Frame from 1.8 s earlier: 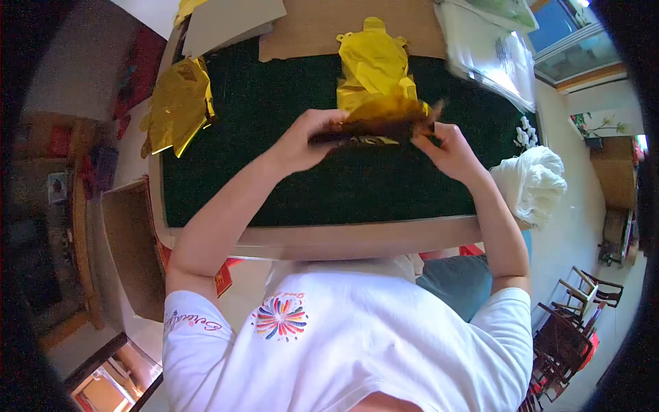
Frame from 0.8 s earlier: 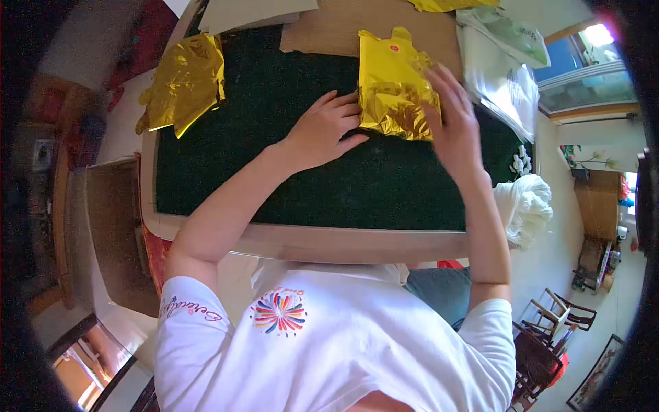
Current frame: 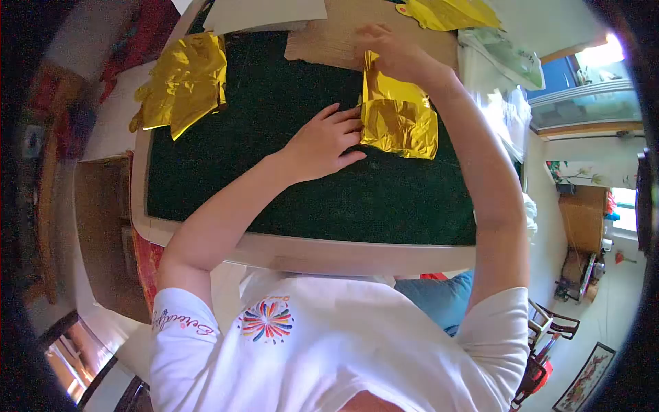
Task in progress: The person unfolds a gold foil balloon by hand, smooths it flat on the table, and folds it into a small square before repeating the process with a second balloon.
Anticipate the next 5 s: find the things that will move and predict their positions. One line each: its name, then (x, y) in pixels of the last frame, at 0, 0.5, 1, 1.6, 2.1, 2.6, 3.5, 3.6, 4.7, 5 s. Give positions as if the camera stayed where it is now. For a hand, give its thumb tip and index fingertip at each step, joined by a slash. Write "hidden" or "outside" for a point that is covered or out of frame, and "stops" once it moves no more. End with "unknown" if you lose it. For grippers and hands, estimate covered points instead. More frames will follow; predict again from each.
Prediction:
gold foil balloon: (398, 109) (398, 114) (398, 110) (398, 106) (402, 111) (402, 117) (402, 124) (403, 127) (403, 117) (403, 118)
left hand: (360, 155)/(365, 134) (358, 155)/(365, 134) (350, 137)/(365, 115) (364, 131)/(373, 108) (365, 136)/(373, 110) (365, 138)/(372, 103) (362, 151)/(359, 154) (362, 151)/(359, 154) (367, 123)/(372, 100) (367, 122)/(376, 102)
right hand: (381, 54)/(361, 49) (386, 68)/(365, 62) (409, 76)/(391, 57) (404, 140)/(404, 113) (385, 145)/(386, 117) (398, 117)/(374, 104) (382, 117)/(376, 114) (384, 116)/(377, 114) (384, 130)/(388, 101) (386, 130)/(390, 100)

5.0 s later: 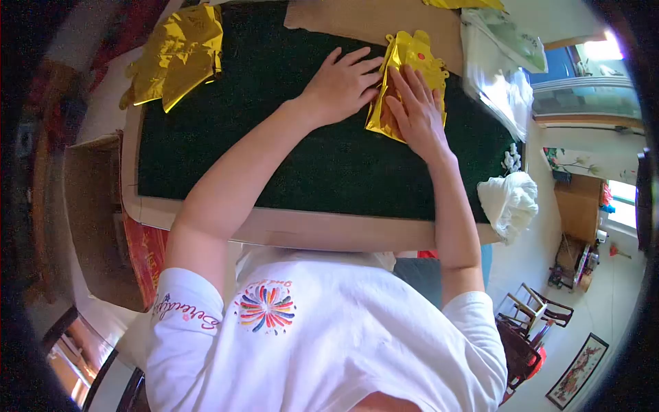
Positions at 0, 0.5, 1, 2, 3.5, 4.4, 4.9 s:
left hand: (370, 92)/(380, 71) (367, 86)/(369, 73) (376, 106)/(366, 111) (371, 96)/(365, 99) (370, 72)/(390, 77) (369, 62)/(378, 58) unknown

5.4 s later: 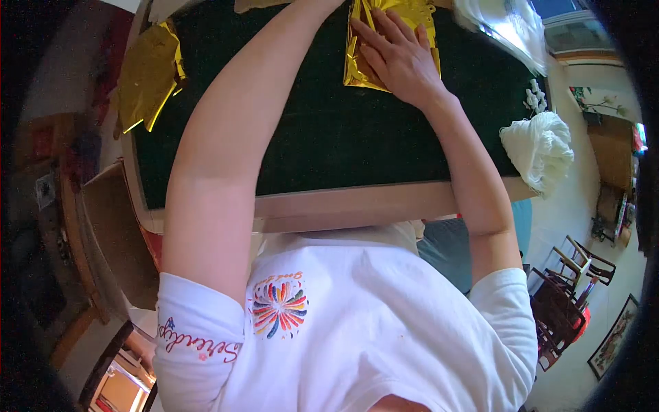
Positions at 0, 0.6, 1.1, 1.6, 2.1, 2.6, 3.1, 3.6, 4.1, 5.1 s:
gold foil balloon: (391, 39) (392, 38) (392, 41) (395, 44) (396, 43) (393, 42) (392, 42) (394, 40) (397, 38) (385, 114)
left hand: outside outside/(341, 5) outside/(342, 6) (346, 69)/(334, 67) (342, 67)/(341, 75) (347, 74)/(340, 79) (345, 88)/(336, 74) (358, 91)/(365, 55) (353, 80)/(364, 60) (330, 119)/(359, 102)
right hand: (364, 50)/(356, 21) (363, 49)/(361, 15) (366, 45)/(364, 20) (367, 45)/(367, 18) (369, 51)/(361, 12) (366, 42)/(367, 17) (364, 44)/(368, 17) (365, 49)/(363, 17) (452, 22)/(442, 0) (432, 122)/(414, 105)

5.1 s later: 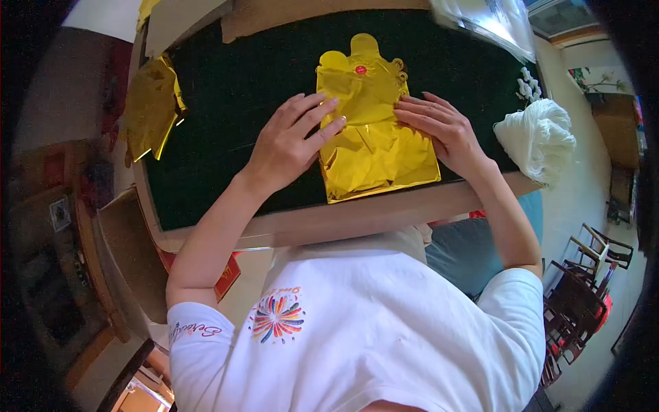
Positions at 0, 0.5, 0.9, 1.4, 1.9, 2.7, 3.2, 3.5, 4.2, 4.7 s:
gold foil balloon: (371, 126) (359, 67) (356, 71) (352, 73) (359, 84) (344, 111) (358, 94) (351, 94) (351, 98) (355, 93)
left hand: (320, 136)/(343, 118) (319, 98)/(297, 61) (316, 83)/(290, 52) (318, 95)/(299, 61) (315, 100)/(303, 70) (308, 93)/(290, 76) (306, 50)/(307, 39) (280, 116)/(280, 102) (303, 98)/(291, 72) (382, 96)/(385, 52)
right hand: (419, 128)/(397, 113) (410, 88)/(411, 56) (405, 76)/(406, 46) (402, 77)/(401, 54) (406, 53)/(402, 35) (393, 143)/(394, 136) (437, 75)/(431, 66) (416, 104)/(394, 77) (397, 76)/(397, 53) (422, 104)/(419, 91)

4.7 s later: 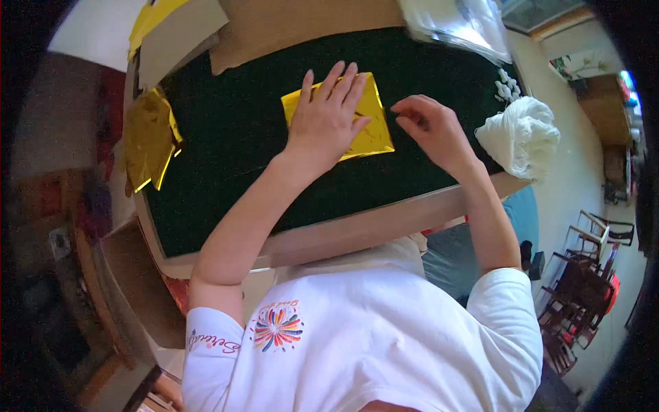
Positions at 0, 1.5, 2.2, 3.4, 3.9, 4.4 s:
left hand: (364, 117)/(364, 75) (363, 128)/(365, 85) (364, 123)/(363, 79) (366, 121)/(364, 82) (270, 111)/(269, 97) (280, 101)/(275, 93)
right hand: (403, 121)/(399, 108) (394, 89)/(378, 66) (366, 70)/(362, 74) (385, 87)/(374, 71) (384, 97)/(364, 82) (337, 98)/(329, 69)

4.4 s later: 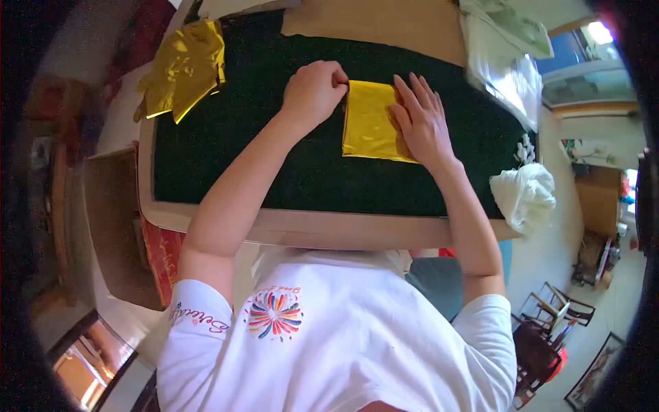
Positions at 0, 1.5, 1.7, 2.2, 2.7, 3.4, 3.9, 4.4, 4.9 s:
left hand: (342, 86)/(339, 76) (318, 126)/(329, 117) (331, 130)/(346, 122) (332, 128)/(344, 122) (334, 131)/(348, 120) (343, 135)/(356, 117) (337, 137)/(351, 113) (335, 126)/(351, 109) (341, 100)/(340, 87)
right hand: (396, 105)/(398, 78) (380, 108)/(378, 78) unknown

